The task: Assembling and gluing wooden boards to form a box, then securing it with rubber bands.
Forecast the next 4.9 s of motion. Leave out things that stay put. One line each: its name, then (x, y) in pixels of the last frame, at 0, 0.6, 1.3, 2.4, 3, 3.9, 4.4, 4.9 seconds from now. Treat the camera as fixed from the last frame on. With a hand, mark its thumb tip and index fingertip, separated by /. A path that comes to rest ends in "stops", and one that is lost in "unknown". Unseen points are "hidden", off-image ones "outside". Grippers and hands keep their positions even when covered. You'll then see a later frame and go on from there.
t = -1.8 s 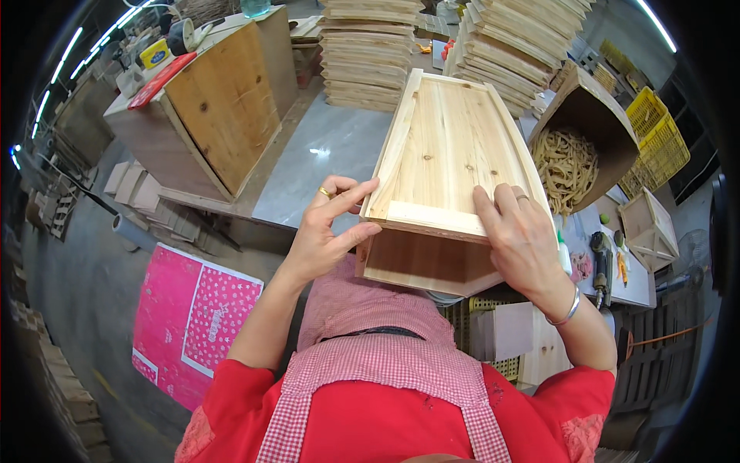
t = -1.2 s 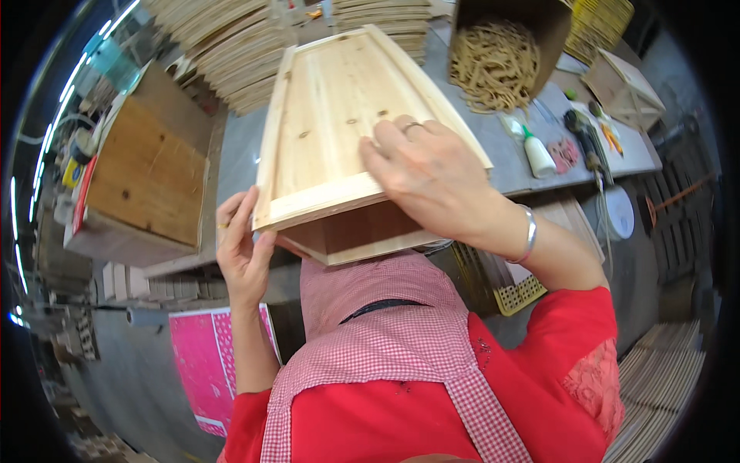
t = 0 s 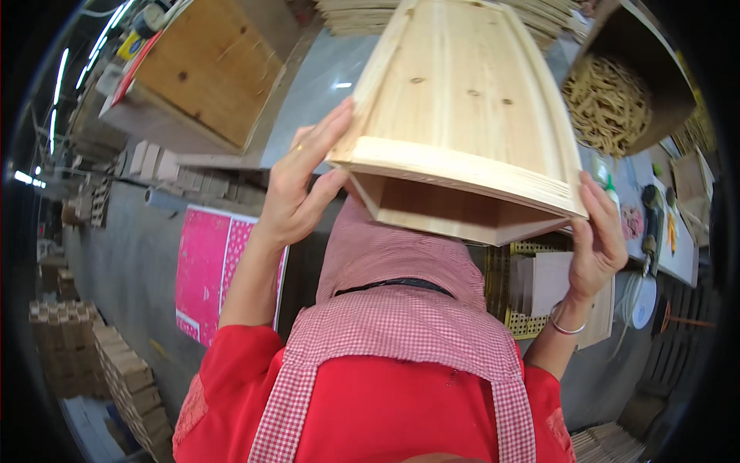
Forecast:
light wooden box: (457, 122) (452, 148) (458, 130) (454, 109) (452, 125) (452, 125) (463, 116) (463, 83)
tan rubber band: hidden hidden hidden (611, 73) (480, 111) (454, 126) (444, 141) (433, 141)
left hand: (346, 170)/(349, 115) (341, 157)/(347, 112) (358, 168)/(346, 117) (313, 176)/(310, 133) (410, 229)/(289, 83) (337, 223)/(342, 211) (342, 216)/(346, 206) (543, 215)/(581, 195)
right hand: (571, 215)/(583, 188) (573, 206)/(584, 179) (579, 205)/(588, 177) (602, 80)/(603, 79) (517, 146)/(513, 123) (533, 255)/(536, 256) (523, 199)/(534, 182) (556, 180)/(555, 174)

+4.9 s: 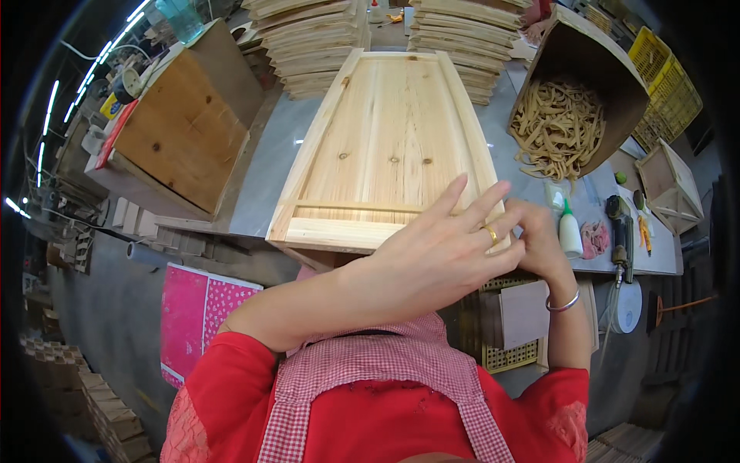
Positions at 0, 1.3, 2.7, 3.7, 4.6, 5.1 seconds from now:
light wooden box: (387, 156) (406, 160) (399, 175) (399, 175) (399, 175) (401, 166)
tan rubber band: (376, 207) (433, 67) (397, 115) stops
tan rubber band: hidden hidden (538, 91) (392, 196) (387, 234) (387, 234)
left hand: (475, 267)/(513, 241) (308, 256)/(289, 210) (291, 250)/(262, 175) (282, 263)/(278, 261) (285, 125)/(297, 133) (356, 95)/(346, 113)
right hand: (501, 225)/(499, 220) (377, 48)/(392, 46) (535, 63)/(535, 68) (525, 264)/(529, 269) (507, 127)/(501, 119) (459, 85)/(463, 95)

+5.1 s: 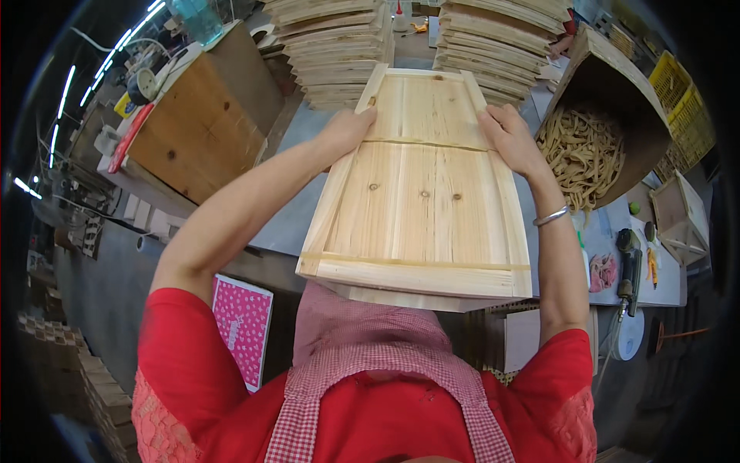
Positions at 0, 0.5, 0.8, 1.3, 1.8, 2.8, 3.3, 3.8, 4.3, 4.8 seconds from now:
light wooden box: (419, 191) (413, 198) (412, 209) (400, 143) (393, 134) (532, 155) (425, 121) (404, 117) (401, 121) (414, 119)
left hand: (377, 114)/(365, 130) (372, 107)/(349, 119) (280, 18)/(306, 43) (309, 139)/(315, 142) (290, 177)/(296, 175) (555, 67)/(558, 61) (232, 74)/(223, 46) (225, 34)/(246, 35) outside outside
right hand: (483, 112)/(486, 121) (484, 115)/(492, 131) (554, 70)/(566, 55) (486, 168)/(538, 124) (480, 199)/(501, 155) (490, 142)/(489, 155) (549, 65)/(570, 41) (580, 44)/(565, 50) outside outside/(498, 5)

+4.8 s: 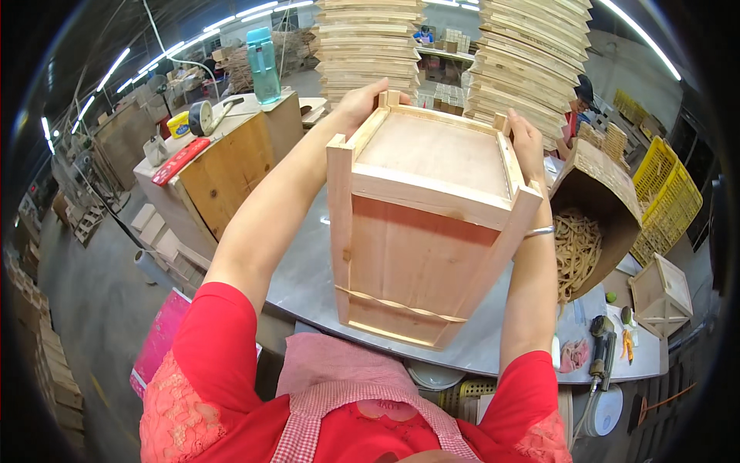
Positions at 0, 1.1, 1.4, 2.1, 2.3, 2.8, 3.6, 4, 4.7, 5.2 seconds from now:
light wooden box: (422, 220) (408, 236) (411, 264) (409, 258) (411, 250) (416, 216) (437, 193) (431, 187) (422, 191) (415, 200)
left hand: (385, 82)/(407, 101) (304, 103)/(331, 101) (344, 130)/(351, 118) (330, 136)/(338, 119) (330, 147)/(336, 127) (344, 155)/(333, 137) (337, 213)/(341, 190) (359, 93)/(372, 103) (388, 100)/(394, 124) (373, 99)/(386, 118)
right hand: (509, 112)/(502, 128) (545, 172)/(535, 159) (527, 175)/(532, 155) (525, 192)/(534, 169) (523, 200)/(529, 177) (520, 189)/(530, 182) (539, 238)/(540, 232) (541, 173)/(538, 176) (502, 130)/(502, 147) (527, 142)/(518, 150)

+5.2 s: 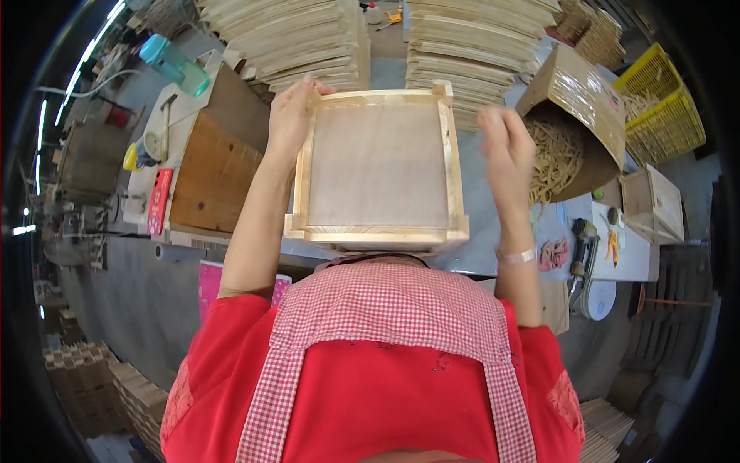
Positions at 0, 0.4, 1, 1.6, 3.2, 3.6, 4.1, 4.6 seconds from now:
light wooden box: (377, 168) (379, 158) (365, 175) (360, 179) (380, 170) (376, 185) stops
tan rubber band: hidden hidden hidden hidden (515, 159) (451, 96) (381, 160) (385, 185)
left hand: (307, 78)/(327, 92) (265, 162)/(293, 162) (279, 92)/(303, 97) (283, 89)/(300, 105) (314, 77)/(328, 96) (368, 103)/(345, 42) (298, 148)/(281, 155) (275, 254)/(290, 204)
right hand: (488, 114)/(479, 116) (470, 83)/(465, 92) (429, 75)/(434, 95) (429, 77)/(425, 91) (513, 153)/(516, 154) (439, 102)/(444, 93) (456, 160)/(492, 159) (482, 232)/(512, 202)

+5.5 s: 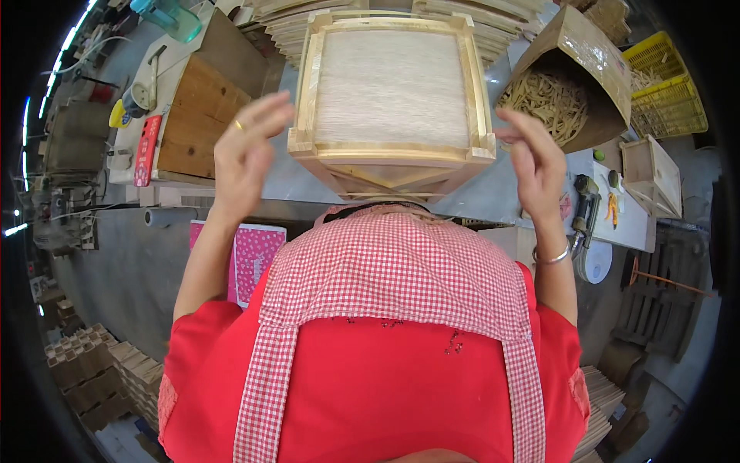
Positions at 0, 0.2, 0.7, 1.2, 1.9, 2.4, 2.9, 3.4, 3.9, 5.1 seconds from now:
light wooden box: (391, 104) (389, 106) (404, 93) (398, 89) (419, 110) (431, 111) (383, 106) (266, 129) (366, 78) (473, 97)
tan rubber band: (387, 196) (387, 196) (387, 196) (387, 196) (387, 196) (387, 196) (387, 196) (387, 196) (387, 196) (472, 144)
left hand: (281, 142)/(290, 112) (315, 69)/(311, 55) (327, 46)/(331, 44) (311, 64)/(322, 59) (322, 62)/(333, 65) (333, 78)/(352, 83) (335, 141)/(349, 133) (161, 169)/(196, 123) (243, 162)/(264, 119) (516, 182)/(540, 127)
right hand: (508, 144)/(507, 109) (475, 76)/(467, 57) (482, 69)/(474, 50) (480, 67)/(465, 51) (528, 86)/(521, 46) (520, 78)/(505, 62) (465, 130)/(449, 132) (427, 33)/(391, 7) (496, 137)/(469, 116) (524, 127)/(513, 143)

